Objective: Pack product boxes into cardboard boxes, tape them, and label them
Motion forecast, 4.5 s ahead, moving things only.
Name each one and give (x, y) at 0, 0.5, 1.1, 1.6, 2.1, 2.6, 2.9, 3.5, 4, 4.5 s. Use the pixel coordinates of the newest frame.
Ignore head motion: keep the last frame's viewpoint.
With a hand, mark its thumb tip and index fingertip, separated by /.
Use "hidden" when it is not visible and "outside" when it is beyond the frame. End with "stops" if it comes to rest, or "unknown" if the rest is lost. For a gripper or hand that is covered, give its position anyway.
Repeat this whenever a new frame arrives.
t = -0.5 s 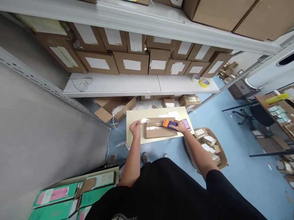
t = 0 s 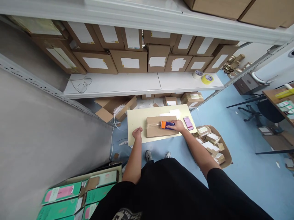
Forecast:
brown cardboard box: (162, 126) (162, 126) (165, 128) (160, 126) (147, 127) (156, 128) (165, 128) (153, 126) (146, 128) (164, 132)
orange and blue tape dispenser: (167, 125) (167, 125) (174, 125) (189, 125) (151, 123) (158, 124) (179, 125) (171, 127) (145, 124) (161, 129)
right hand: (167, 126)/(171, 126) (166, 125)/(171, 125) (174, 127)/(180, 126) (186, 125)/(193, 126) (152, 124)/(158, 121) (157, 125)/(162, 122) (182, 127)/(185, 125) (172, 127)/(175, 128) (145, 124)/(150, 123) (161, 128)/(166, 128)

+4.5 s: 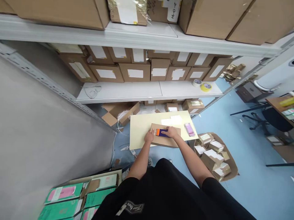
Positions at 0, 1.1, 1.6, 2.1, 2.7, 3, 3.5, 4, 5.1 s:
brown cardboard box: (165, 136) (148, 132) (153, 132) (156, 129) (155, 128) (156, 128) (155, 129) (153, 122) (153, 118)
orange and blue tape dispenser: (162, 133) (151, 129) (156, 127) (176, 129) (174, 132) (176, 130) stops
left hand: (153, 129)/(151, 131) (138, 123)/(137, 123) (145, 125)/(144, 125) (148, 124)/(147, 124) (146, 123)/(145, 124) (147, 124)/(145, 124) (146, 126)/(144, 123) (146, 131)/(143, 128) (154, 128)/(151, 121)
right hand: (162, 132)/(166, 132) (152, 128)/(157, 128) (155, 127)/(161, 125) (175, 126)/(178, 124) (177, 135)/(177, 132) (172, 129)/(171, 127) (168, 125)/(165, 124) (161, 130)/(162, 126) (158, 131)/(161, 123)

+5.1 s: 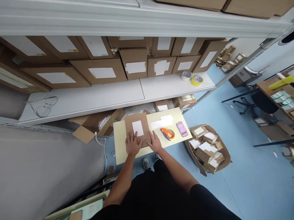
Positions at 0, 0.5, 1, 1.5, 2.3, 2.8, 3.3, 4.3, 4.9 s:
white label: (156, 125) (156, 125) (157, 123) (170, 121) (177, 123) (178, 124) (171, 121) (169, 115) (172, 113)
strip of white labels: (166, 122) (166, 122) (165, 122) (170, 120) (173, 121) (174, 121) (174, 119) (167, 121) (167, 121)
left hand: (141, 140)/(137, 132) (141, 139)/(136, 131) (140, 139)/(136, 131) (139, 139)/(135, 131) (147, 126)/(143, 121) (175, 122)/(172, 122) (173, 116)/(171, 116) (168, 120)/(165, 119) (172, 119)/(168, 119)
right hand: (147, 141)/(149, 132) (159, 123)/(160, 119) (162, 121)/(161, 122) (174, 118)/(174, 119) (180, 120)/(178, 120) (186, 117)/(184, 117) (192, 116)/(190, 117) (177, 123)/(174, 121) (179, 124)/(177, 124)

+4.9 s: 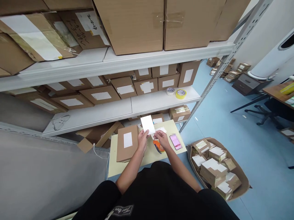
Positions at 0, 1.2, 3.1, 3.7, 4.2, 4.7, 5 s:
white label: (147, 125) (146, 135) (81, 144) (107, 150) (121, 151) (133, 151) (134, 150)
left hand: (149, 130)/(148, 130) (147, 136)/(149, 134) (61, 171)/(68, 166) (108, 161)/(107, 158) (117, 157)/(115, 158) (130, 158)/(128, 160) (132, 156)/(130, 157)
right hand: (155, 134)/(155, 134) (148, 137)/(149, 137) (82, 145)/(88, 143) (104, 155)/(109, 157) (119, 157)/(125, 160) (135, 155)/(140, 155) (138, 154)/(142, 152)

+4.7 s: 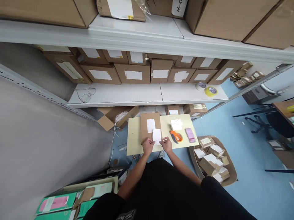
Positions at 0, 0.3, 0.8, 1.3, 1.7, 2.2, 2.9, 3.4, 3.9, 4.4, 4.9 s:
brown cardboard box: (151, 128) (151, 128) (151, 128) (151, 128) (151, 128) (150, 129) (142, 128) (140, 129) (144, 131) (158, 126) (191, 144)
white label: (157, 136) (157, 135) (158, 135) (157, 135) (158, 135) (157, 137) (138, 137) (131, 138) hidden hidden hidden
left hand: (154, 142)/(152, 143) (155, 140)/(153, 141) (156, 140)/(154, 141) (156, 140)/(153, 141) (157, 138)/(157, 135) (156, 139)/(157, 132) (138, 140)/(135, 134) (134, 141)/(130, 133) unknown
right hand: (160, 140)/(163, 141) (160, 140)/(164, 139) (161, 140)/(163, 138) (159, 140)/(162, 139) (160, 139)/(163, 140) (158, 142)/(160, 138) (146, 139)/(150, 133) (144, 140)/(152, 133) (150, 142)/(151, 138) (166, 149)/(170, 143) (211, 172)/(208, 168)

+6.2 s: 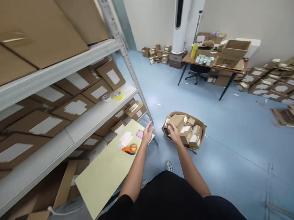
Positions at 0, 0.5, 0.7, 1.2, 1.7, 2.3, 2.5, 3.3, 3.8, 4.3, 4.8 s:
orange and blue tape dispenser: (130, 149) (130, 149) (130, 149) (131, 151) (137, 150) (128, 146) (122, 143) (104, 150) (103, 158) (109, 159) (109, 155)
left hand: (153, 127)/(152, 121) (111, 149)/(111, 144) (100, 162)/(101, 157) (93, 181)/(95, 176) (105, 170)/(108, 168) (103, 161)/(106, 158) (98, 159)/(101, 156) (85, 166)/(88, 160) (88, 164)/(92, 163) (94, 163)/(96, 156) (95, 156)/(97, 154)
right hand: (168, 126)/(168, 122) (128, 143)/(130, 137) (122, 151)/(125, 144) (131, 158)/(131, 154) (138, 155)/(137, 151) (129, 149)/(129, 147) (121, 148)/(122, 145) (110, 150)/(109, 150) (106, 161)/(108, 158) (111, 163)/(112, 160) (113, 162)/(112, 155)

